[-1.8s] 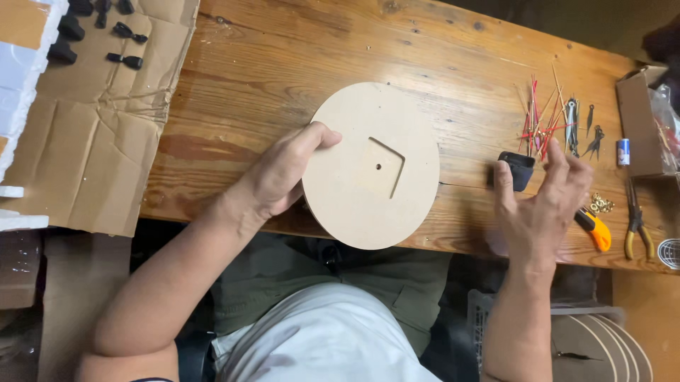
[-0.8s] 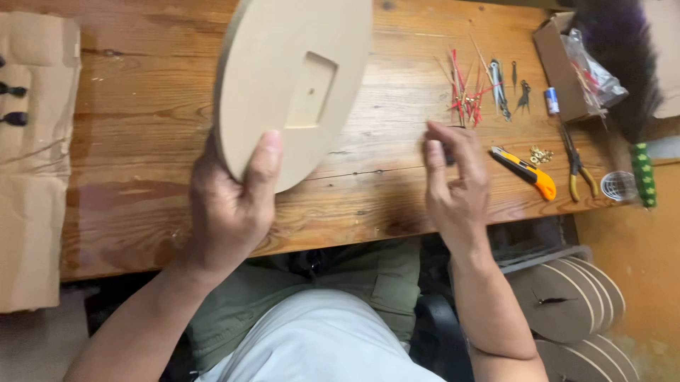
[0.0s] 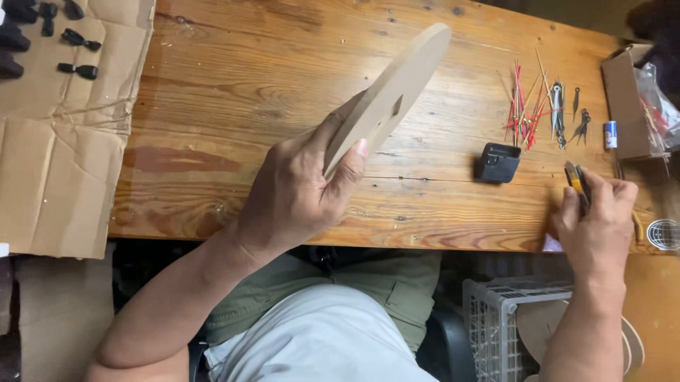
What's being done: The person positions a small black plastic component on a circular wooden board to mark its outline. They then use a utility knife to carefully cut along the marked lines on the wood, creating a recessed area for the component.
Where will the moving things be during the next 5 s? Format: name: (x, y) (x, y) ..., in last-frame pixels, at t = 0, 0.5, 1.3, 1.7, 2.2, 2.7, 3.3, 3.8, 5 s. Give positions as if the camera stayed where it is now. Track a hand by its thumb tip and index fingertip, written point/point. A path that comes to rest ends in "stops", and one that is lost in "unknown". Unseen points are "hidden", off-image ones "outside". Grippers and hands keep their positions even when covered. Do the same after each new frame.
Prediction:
round wooden board: (388, 100) (419, 113) (426, 113) (432, 116) stops
orange and black utility knife: (580, 189) (444, 171) (442, 162) (443, 166) (444, 166) (447, 163) hidden hidden hidden
left hand: (361, 150)/(363, 96) (383, 163)/(403, 104) (389, 170)/(407, 105) (398, 172)/(413, 107) stops
right hand: (570, 194)/(585, 172) (423, 162)/(426, 147) (423, 146)/(425, 145) (423, 156)/(428, 151) (429, 153)/(443, 164) (428, 151)/(438, 138) (419, 152)/(423, 177) (430, 144)/(435, 172) (436, 145)/(440, 174)

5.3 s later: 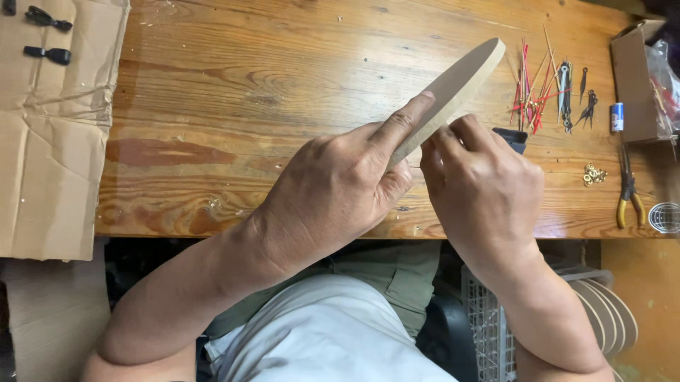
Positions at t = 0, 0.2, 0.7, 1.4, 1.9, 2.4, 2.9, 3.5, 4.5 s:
round wooden board: (445, 103) (448, 104) (449, 106) (437, 102) (406, 84) (417, 93) (416, 94) (416, 95) (426, 100)
orange and black utility knife: hidden hidden hidden (454, 142) (481, 137) (464, 141) (466, 156) (474, 143) (484, 149)
left hand: (405, 161)/(426, 94) (400, 166)/(427, 93) (408, 165)/(427, 96) (378, 178)/(405, 115) (368, 148)/(375, 101) (373, 143)/(393, 105) (373, 145)/(392, 109) (366, 150)/(388, 111) (373, 165)/(384, 121)
right hand: (438, 133)/(445, 156) (429, 147)/(436, 170) (441, 137)/(447, 152) (434, 133)/(442, 125) (481, 152)/(490, 120) (476, 145)/(479, 133) (439, 119)/(427, 111) (421, 108)/(428, 108) (427, 113)/(440, 125)

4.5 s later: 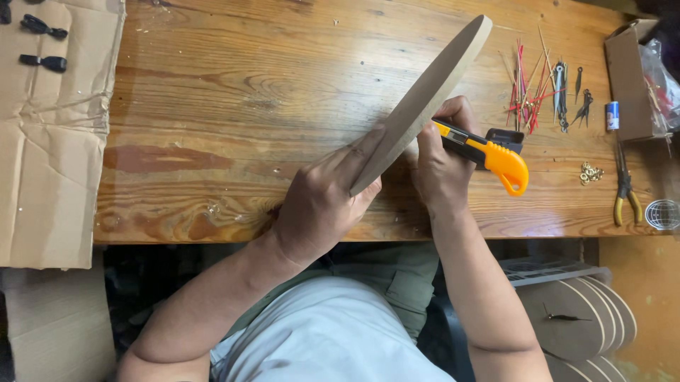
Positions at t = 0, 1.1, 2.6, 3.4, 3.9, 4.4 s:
orange and black utility knife: (480, 152) (480, 152) (473, 162) (471, 167) stops
right hand: (423, 117)/(436, 128) (428, 120)/(444, 130) (419, 128)/(433, 136) (416, 132)/(430, 144) stops

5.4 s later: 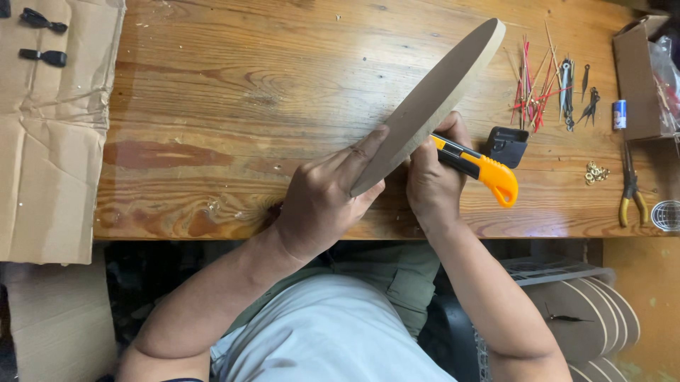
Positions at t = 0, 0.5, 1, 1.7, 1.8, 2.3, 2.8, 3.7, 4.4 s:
orange and black utility knife: (473, 166) (471, 171) (466, 174) (465, 176) (462, 178) (459, 180) (459, 178) (461, 175) (470, 167)
right hand: (418, 129)/(435, 143) (414, 133)/(430, 145) (411, 136)/(425, 146) (405, 138)/(423, 150) (403, 143)/(419, 152) (404, 146)/(417, 152) (400, 143)/(413, 151) (402, 143)/(417, 151) (418, 127)/(429, 134)

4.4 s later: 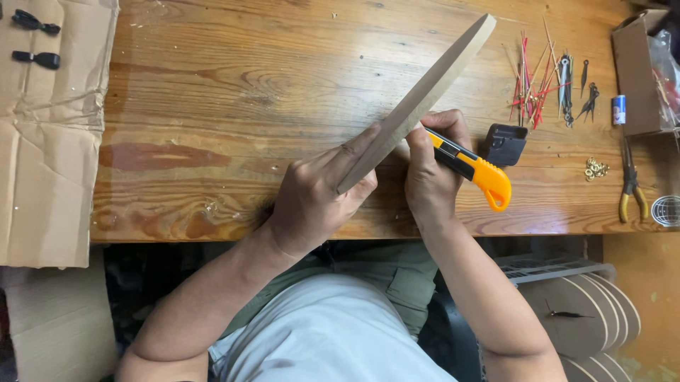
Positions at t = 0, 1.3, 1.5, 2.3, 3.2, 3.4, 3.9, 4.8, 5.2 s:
orange and black utility knife: (467, 164) (473, 160) (471, 162) (478, 157) (474, 157) (477, 156) (482, 156) (477, 163) (474, 163)
right hand: (415, 126)/(426, 132) (420, 121)/(429, 131) (419, 124)/(428, 132) (425, 113)/(437, 123) (423, 116)/(432, 123) (423, 113)/(436, 122) (429, 122)/(442, 133) (427, 130)/(437, 139) (424, 123)/(434, 131)

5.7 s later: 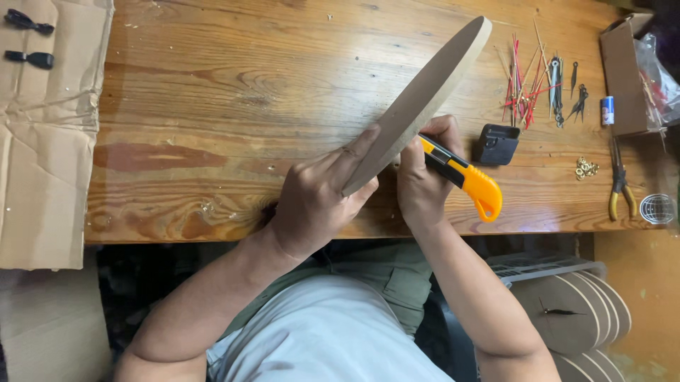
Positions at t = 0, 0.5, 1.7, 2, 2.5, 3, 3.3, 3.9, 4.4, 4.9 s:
round wooden board: (418, 105) (415, 104) (415, 106) (413, 106) (412, 106) (392, 91) (350, 88) (343, 97) (347, 107) (355, 108)
orange and black utility knife: (460, 173) (459, 175) (453, 184) (450, 189) (450, 185) (472, 175) (489, 211) (500, 176) (444, 188) (417, 194)
left hand: (367, 167)/(372, 126) (366, 168)/(370, 128) (372, 172)/(371, 131) (369, 169)/(371, 130) (369, 170)/(370, 130) (361, 152)/(364, 131) (332, 143)/(333, 149) (317, 150)/(306, 182) (323, 121)/(304, 130) (329, 141)/(324, 130)
right hand: (412, 132)/(421, 145) (411, 134)/(419, 146) (401, 144)/(413, 155) (397, 143)/(412, 154) (399, 144)/(411, 152) (429, 133)/(430, 135) (419, 168)/(416, 165) (447, 133)/(438, 138) (391, 167)/(391, 152) (370, 167)/(383, 151)

